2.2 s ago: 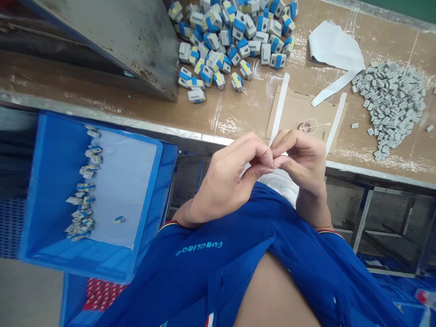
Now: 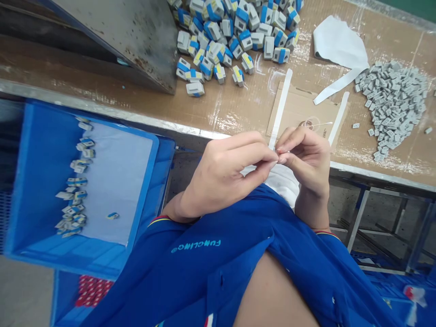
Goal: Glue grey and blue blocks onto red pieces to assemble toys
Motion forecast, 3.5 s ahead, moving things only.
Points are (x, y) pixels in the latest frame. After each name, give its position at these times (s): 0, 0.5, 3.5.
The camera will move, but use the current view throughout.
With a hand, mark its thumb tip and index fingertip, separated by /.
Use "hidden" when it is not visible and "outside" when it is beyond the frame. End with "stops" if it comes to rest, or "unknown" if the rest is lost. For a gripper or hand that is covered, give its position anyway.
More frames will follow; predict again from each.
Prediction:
left hand: (275, 162)/(279, 171) (278, 160)/(281, 166) outside
right hand: (274, 167)/(279, 157) (275, 158)/(279, 154) (276, 135)/(279, 136)

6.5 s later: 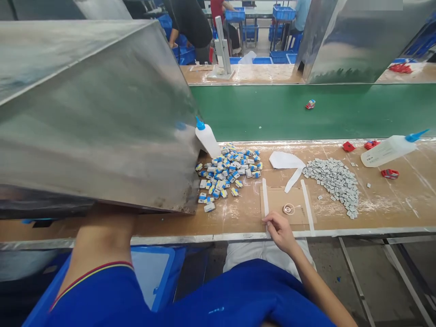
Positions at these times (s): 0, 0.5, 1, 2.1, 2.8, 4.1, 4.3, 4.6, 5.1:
red toy piece: hidden hidden (103, 211) (277, 227) (288, 228) (280, 215) stops
right hand: (266, 220)/(262, 224) (268, 223)/(263, 227) (269, 225)/(264, 230) (279, 238)/(281, 222) (289, 231)/(289, 221) (296, 202)/(294, 202) (295, 200)/(294, 203) (297, 201)/(298, 206) (303, 199)/(302, 204)

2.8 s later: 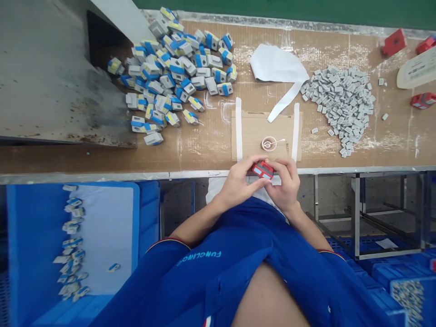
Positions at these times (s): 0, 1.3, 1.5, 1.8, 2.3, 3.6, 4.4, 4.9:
red toy piece: (262, 170) (255, 155) stops
thin wooden glue stick: (276, 142) (274, 141) (273, 139) (274, 142) (280, 141) (267, 149) (270, 148) (274, 149)
left hand: (273, 184)/(267, 158) (261, 170)/(257, 146) (261, 170)/(257, 146) (259, 169)/(256, 145) (259, 169)/(256, 145) (261, 168)/(258, 146) (260, 167)/(259, 146) (257, 168)/(257, 145)
right hand: (263, 172)/(264, 163) (279, 138)/(276, 138) (278, 135)/(276, 139) (281, 137)/(281, 144) (290, 134)/(288, 141) (269, 148)/(268, 154) (276, 145)/(276, 150) (311, 135)/(304, 128)

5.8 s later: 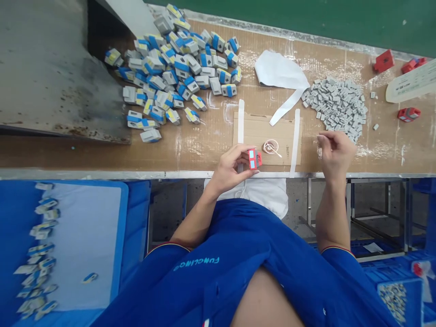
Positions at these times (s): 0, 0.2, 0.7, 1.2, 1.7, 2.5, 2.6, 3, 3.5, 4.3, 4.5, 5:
red toy piece: (254, 159) (255, 161) (258, 170) (258, 171) (258, 170) (258, 170) (257, 169) (254, 173) (256, 177) (255, 169) (253, 171) (252, 167)
small grey block: (320, 138) (314, 171) (269, 173) (266, 172) (268, 173) (264, 171) (263, 170) (260, 174) (262, 180) (257, 177) (256, 179) (255, 175)
left hand: (259, 175)/(257, 150) (259, 178)/(259, 151) (260, 179)/(264, 160) (260, 180)/(265, 162) (260, 180)/(265, 160) (259, 178)/(264, 160) (258, 177)/(263, 160) (255, 183)/(261, 162) (256, 186)/(264, 169) (254, 185)/(260, 157) (252, 185)/(258, 165) (253, 182)/(256, 162)
right hand: (319, 136)/(316, 137) (312, 168)/(313, 167) (270, 172)/(270, 171) (266, 171)/(268, 170) (268, 171)/(269, 172) (264, 169)/(263, 171) (263, 169)/(262, 170) (258, 170)/(261, 175) (255, 182)/(263, 187) (256, 177)/(260, 182) (253, 176)/(258, 183) (256, 172)/(258, 180)

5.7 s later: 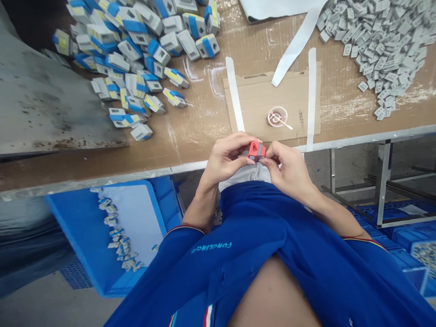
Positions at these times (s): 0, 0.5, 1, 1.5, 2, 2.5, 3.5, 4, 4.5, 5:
red toy piece: (257, 151) (261, 149) (261, 150) (260, 151) (254, 144) (255, 146) (254, 146) (262, 145) stops
thin wooden glue stick: (284, 123) (284, 123) (284, 123) (284, 123) (284, 123) (284, 123) (284, 122) (283, 115) (285, 109) (292, 111)
left hand: (259, 166)/(262, 145) (262, 164)/(265, 141) (262, 166)/(266, 142) (261, 166)/(266, 144) (257, 161)/(258, 135) (257, 160)/(259, 138) (262, 163)/(259, 132) (268, 158)/(269, 131) stops
right hand: (263, 159)/(271, 167) (267, 157)/(269, 166) (267, 158)/(270, 166) (266, 158)/(270, 168) (263, 157)/(260, 159) (261, 158)/(268, 163) (283, 133)/(284, 123) (287, 115)/(280, 114) (294, 107)/(294, 111) (310, 98)/(309, 108)

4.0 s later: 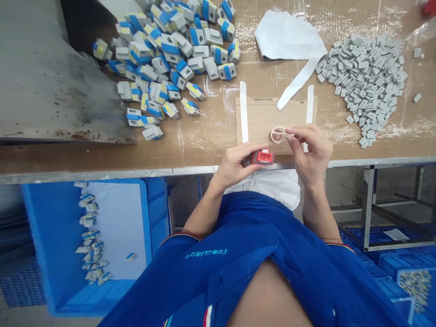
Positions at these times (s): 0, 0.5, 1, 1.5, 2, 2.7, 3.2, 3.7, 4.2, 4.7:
thin wooden glue stick: (284, 134) (286, 130) (292, 132) (279, 152) (277, 152) (277, 154) (278, 157) (277, 160) (274, 161) (273, 159)
right hand: (287, 134)/(281, 133) (293, 129)/(293, 132) (307, 124)/(306, 131) (287, 151)/(291, 151) (282, 151)/(286, 152) (281, 156)/(284, 160) (283, 161)/(283, 165) (283, 164)/(281, 170) (278, 164)/(277, 169) (277, 163)/(278, 166)

